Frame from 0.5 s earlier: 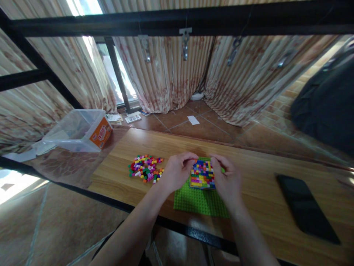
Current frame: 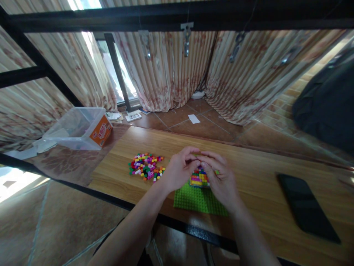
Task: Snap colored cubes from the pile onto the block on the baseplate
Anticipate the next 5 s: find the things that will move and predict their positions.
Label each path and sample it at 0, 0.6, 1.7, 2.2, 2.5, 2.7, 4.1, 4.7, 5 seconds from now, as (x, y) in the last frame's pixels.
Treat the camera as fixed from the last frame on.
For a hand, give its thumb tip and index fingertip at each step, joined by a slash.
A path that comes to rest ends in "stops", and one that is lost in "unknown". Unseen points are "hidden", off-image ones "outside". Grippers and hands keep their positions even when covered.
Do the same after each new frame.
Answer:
green cube: hidden hidden hidden hidden (170, 163) (170, 163) (198, 161) (194, 163) (192, 164)
left hand: (200, 162)/(202, 153) (191, 159)/(193, 155) (191, 160)/(194, 158) (189, 160)/(193, 158) (161, 154)/(165, 153) (160, 158)/(164, 156) (202, 164)/(201, 165) (185, 161)/(189, 165) (188, 165)/(195, 168)
right hand: (203, 164)/(196, 159) (205, 164)/(201, 162) (202, 164)/(201, 161) (203, 164)/(201, 160) (203, 165)/(202, 160) (211, 163)/(210, 156) (200, 166)/(197, 162) (204, 163)/(202, 162) (195, 165)/(192, 164)

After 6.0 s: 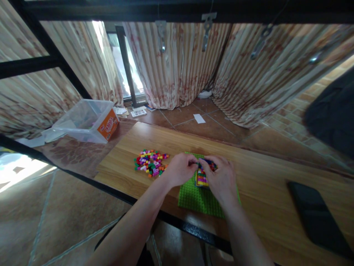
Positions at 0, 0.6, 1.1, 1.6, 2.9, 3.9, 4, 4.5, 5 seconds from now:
left hand: (196, 165)/(201, 169) (194, 166)/(199, 169) (192, 165)/(200, 166) (198, 166)/(200, 163) (201, 164)/(199, 163) (187, 149)/(190, 155) (172, 142)/(176, 147) (149, 140)/(151, 140) (153, 141)/(154, 140)
right hand: (201, 160)/(202, 160) (200, 160)/(202, 159) (218, 158)/(212, 159) (217, 160)/(211, 159) (213, 163)/(208, 161) (216, 163)/(213, 158) (197, 170)/(193, 165) (156, 177)/(152, 176) (156, 170)/(152, 171)

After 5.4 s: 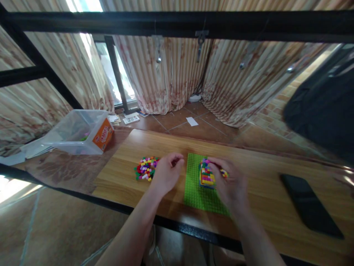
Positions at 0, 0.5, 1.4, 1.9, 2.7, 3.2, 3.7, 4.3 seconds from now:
yellow cube: hidden hidden hidden hidden hidden (171, 170) (175, 168) (180, 165)
left hand: (181, 161)/(185, 161) (199, 169)/(202, 166) (198, 169)/(202, 166) (205, 175)/(208, 165) (203, 171)/(206, 160) (171, 174)/(177, 173) (182, 171)/(184, 174) (212, 167)/(214, 167)
right hand: (209, 164)/(205, 161) (209, 167)/(205, 168) (218, 160)/(215, 159) (212, 162)/(211, 157) (218, 159)/(214, 156) (222, 160)/(217, 158) stops

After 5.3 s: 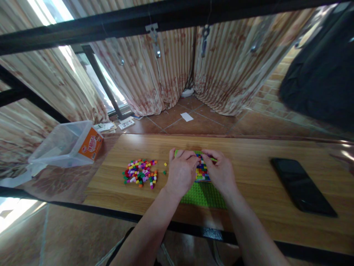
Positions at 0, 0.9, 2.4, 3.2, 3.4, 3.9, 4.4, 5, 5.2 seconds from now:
left hand: (198, 162)/(200, 163) (197, 160)/(198, 162) (195, 160)/(197, 160) (195, 160)/(194, 153) (196, 159)/(195, 153) (184, 151)/(184, 146) (133, 141)/(135, 139) (135, 150)/(138, 149) (149, 160)/(153, 160)
right hand: (204, 155)/(200, 152) (202, 158)/(199, 153) (202, 160)/(196, 159) (207, 157)/(202, 154) (207, 158)/(201, 156) (211, 155)/(206, 152) (157, 185)/(154, 186) (152, 185)/(151, 181) (151, 181)/(149, 178)

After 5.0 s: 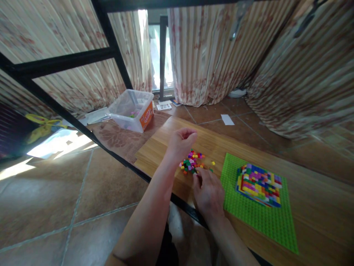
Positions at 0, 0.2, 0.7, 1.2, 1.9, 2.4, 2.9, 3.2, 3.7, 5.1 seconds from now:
white cube: hidden (202, 167) (242, 167) (258, 168) (239, 162) (243, 166) (243, 166) (243, 165) (248, 168) (260, 174)
magenta cube: hidden hidden hidden (262, 167) (282, 178) (259, 177) (259, 176) (258, 176) (259, 175) hidden
left hand: (197, 135)/(199, 135) (212, 151)/(214, 153) (241, 168)/(246, 171) (255, 172)/(259, 172) (236, 162)/(239, 166) (240, 167)/(243, 169) (240, 167)/(243, 168) (240, 167)/(244, 168) (242, 169)/(249, 170) (239, 165)/(245, 166)
right hand: (197, 175)/(195, 170) (204, 172)/(201, 167) (242, 169)/(241, 164) (264, 173)/(254, 168) (288, 181)/(277, 178) (265, 181)/(260, 179) (263, 178)/(258, 179) (262, 178)/(257, 178) (265, 177)/(260, 175) (265, 177)/(257, 176)

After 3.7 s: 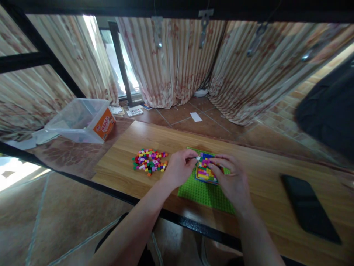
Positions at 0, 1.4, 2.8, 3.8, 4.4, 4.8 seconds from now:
white cube: (198, 158) (206, 161) (205, 163) hidden hidden (207, 162)
left hand: (195, 160)/(200, 159) (192, 157)/(197, 157) (201, 164)/(207, 164) (201, 163)/(204, 158) (195, 161)/(200, 157) (171, 159)/(178, 158)
right hand: (211, 163)/(209, 162) (210, 163)/(206, 163) (208, 165)/(204, 164) (213, 166)/(202, 163) (212, 167)/(202, 165) (219, 164)/(210, 159)

